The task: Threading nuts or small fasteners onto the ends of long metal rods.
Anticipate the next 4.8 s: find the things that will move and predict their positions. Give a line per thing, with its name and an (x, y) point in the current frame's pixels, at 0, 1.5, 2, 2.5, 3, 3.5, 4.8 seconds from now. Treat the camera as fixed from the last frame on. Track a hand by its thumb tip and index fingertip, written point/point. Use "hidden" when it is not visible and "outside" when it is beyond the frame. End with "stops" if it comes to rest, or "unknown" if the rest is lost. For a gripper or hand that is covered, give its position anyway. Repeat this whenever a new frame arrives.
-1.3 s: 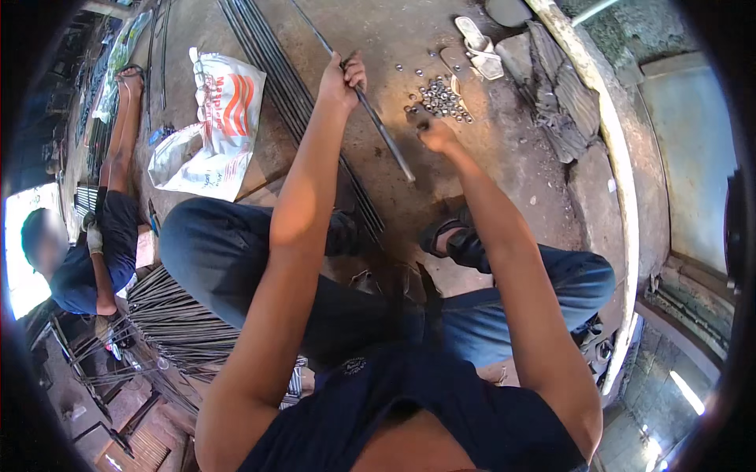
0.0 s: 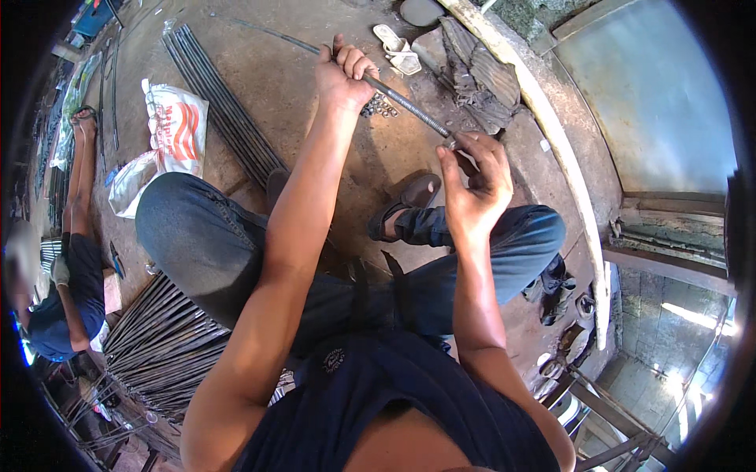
long threaded metal rod: (314, 50) (324, 52) (330, 57) (327, 59) (327, 61) (332, 64) (334, 65)
left hand: (320, 44)/(336, 39) (329, 47)/(352, 42) (336, 51)/(357, 49) (333, 53)/(357, 52) (334, 53)/(358, 54) (341, 56)/(363, 60) (342, 59)/(361, 61)
right hand: (444, 152)/(456, 138) (450, 148)/(465, 142) (454, 144)/(472, 148) (427, 168)/(451, 164) (443, 150)/(464, 153) (454, 141)/(461, 168) (453, 156)/(461, 141)

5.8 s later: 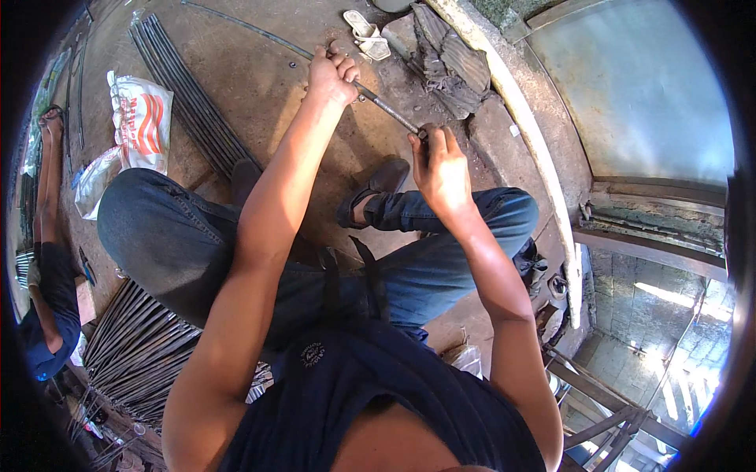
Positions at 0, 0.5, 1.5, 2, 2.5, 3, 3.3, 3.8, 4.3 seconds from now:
small steel nut: (422, 133) (422, 139) (416, 140) (412, 143) (408, 146) (417, 135) stops
left hand: (315, 47)/(337, 50) (319, 49)/(339, 55) (318, 52)/(336, 58) (324, 51)/(339, 59) (316, 58)/(332, 69) (317, 46)/(329, 59) stops
right hand: (412, 141)/(425, 131) (414, 139)/(434, 144) (415, 125)/(414, 160) (408, 138)/(418, 165) (404, 154)/(424, 149) (416, 127)/(424, 150) (411, 133)/(416, 147) (407, 144)/(424, 130) (413, 134)/(418, 138)

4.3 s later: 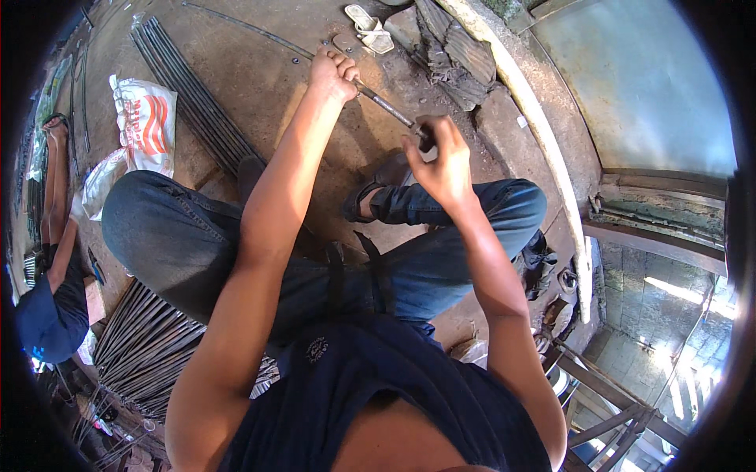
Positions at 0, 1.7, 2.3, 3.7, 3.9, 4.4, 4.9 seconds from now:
long threaded metal rod: hidden (305, 52) (303, 54) (310, 58) (311, 62) stops
right hand: (414, 126)/(420, 130) (420, 155)/(437, 140) (412, 142)/(418, 120) (403, 133)/(412, 122) (400, 131)/(408, 135) (393, 131)/(411, 133) (394, 135)/(411, 140)

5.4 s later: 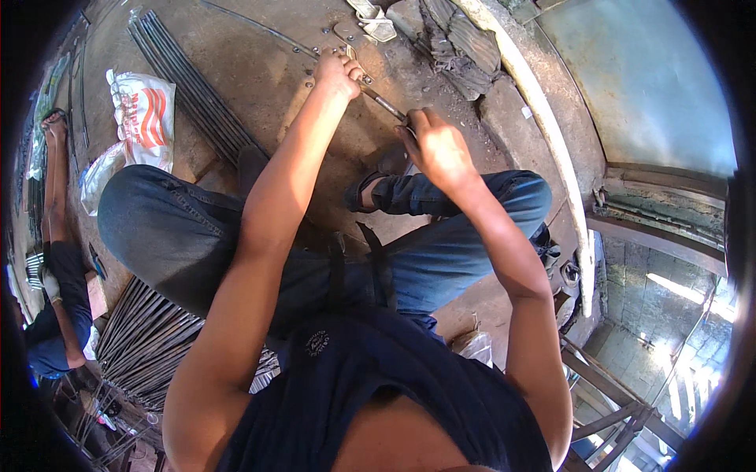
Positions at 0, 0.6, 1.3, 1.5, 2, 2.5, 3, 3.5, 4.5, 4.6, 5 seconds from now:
long threaded metal rod: (313, 54) (314, 57) (315, 57) (313, 57) (312, 59) (313, 61) (315, 60) (314, 60) (297, 71) (297, 76) (290, 80)
small steel nut: (406, 120) (406, 122) (406, 124) (403, 126) (401, 124) (401, 126) (402, 125) (395, 133) (382, 146) (379, 156) (374, 171)
left hand: (326, 45)/(338, 55) (324, 46)/(340, 57) (326, 48)/(342, 58) (326, 49)/(341, 59) (326, 50)/(343, 59) (326, 52)/(341, 62) (328, 51)/(341, 60) (328, 52)/(335, 63) (312, 66)/(321, 77) (311, 72)/(321, 84) (302, 77)/(310, 89)
right hand: (399, 129)/(416, 124) (399, 127)/(410, 135) (398, 127)/(409, 142) (393, 136)/(413, 128) (397, 130)/(414, 129) (401, 118)/(401, 140) (407, 111)/(400, 141) (404, 119)/(407, 138) (403, 101)/(394, 109) (387, 108)/(384, 114) (362, 96)/(365, 79)

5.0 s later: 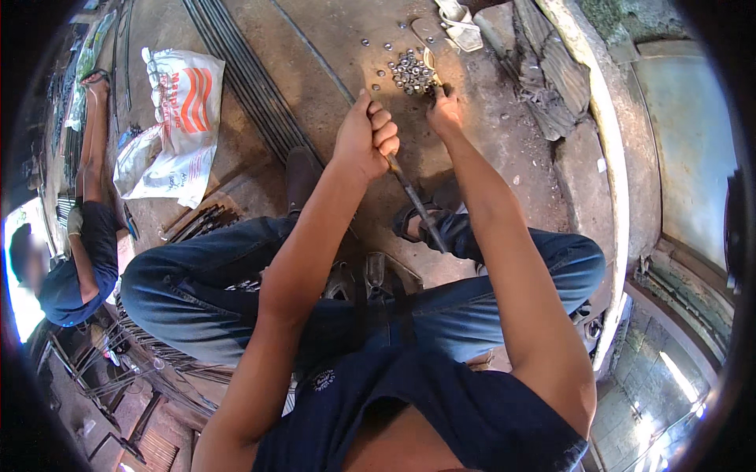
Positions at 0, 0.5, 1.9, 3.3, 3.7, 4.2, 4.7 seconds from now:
long threaded metal rod: (347, 94) (343, 85) (364, 25) (372, 30) stops
small steel nut: (429, 223) (438, 214) (499, 132) (500, 137) stops
small steel nut: hidden (435, 105) (542, 220) (538, 216) (536, 212) (532, 206) (529, 205)
left hand: (363, 91)/(371, 111) (363, 80)/(370, 100) (381, 13)/(392, 40) (387, 18)/(399, 48) stops
right hand: (430, 105)/(436, 86) (426, 104)/(432, 97) (538, 231)/(552, 220) (531, 227)/(549, 211) (530, 227)/(547, 214) (524, 223)/(539, 207) (525, 217)/(539, 205)

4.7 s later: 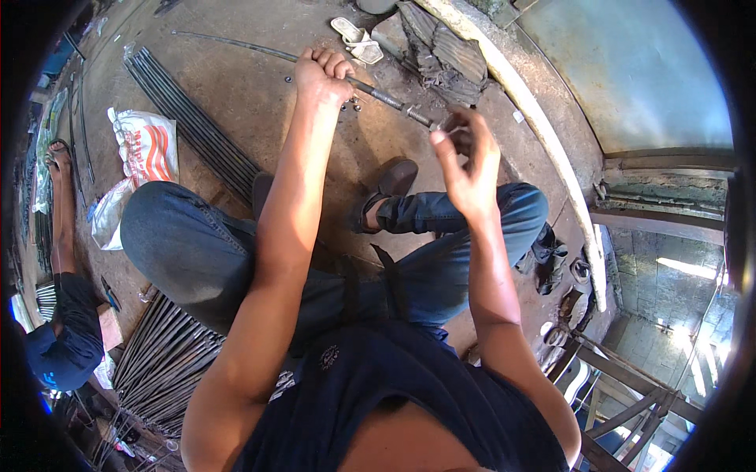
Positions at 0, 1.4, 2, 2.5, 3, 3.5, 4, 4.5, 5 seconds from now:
left hand: (305, 47)/(314, 62) (309, 51)/(318, 65) (310, 49)/(318, 65) (311, 51)/(320, 65) (312, 53)/(322, 68) stops
right hand: (433, 134)/(443, 125) (431, 138)/(438, 130) (426, 133)/(437, 123) (421, 135)/(437, 121) (425, 129)/(431, 132) (422, 136)/(432, 128) (427, 126)/(435, 131) (419, 133)/(433, 130) (425, 131)/(442, 105)

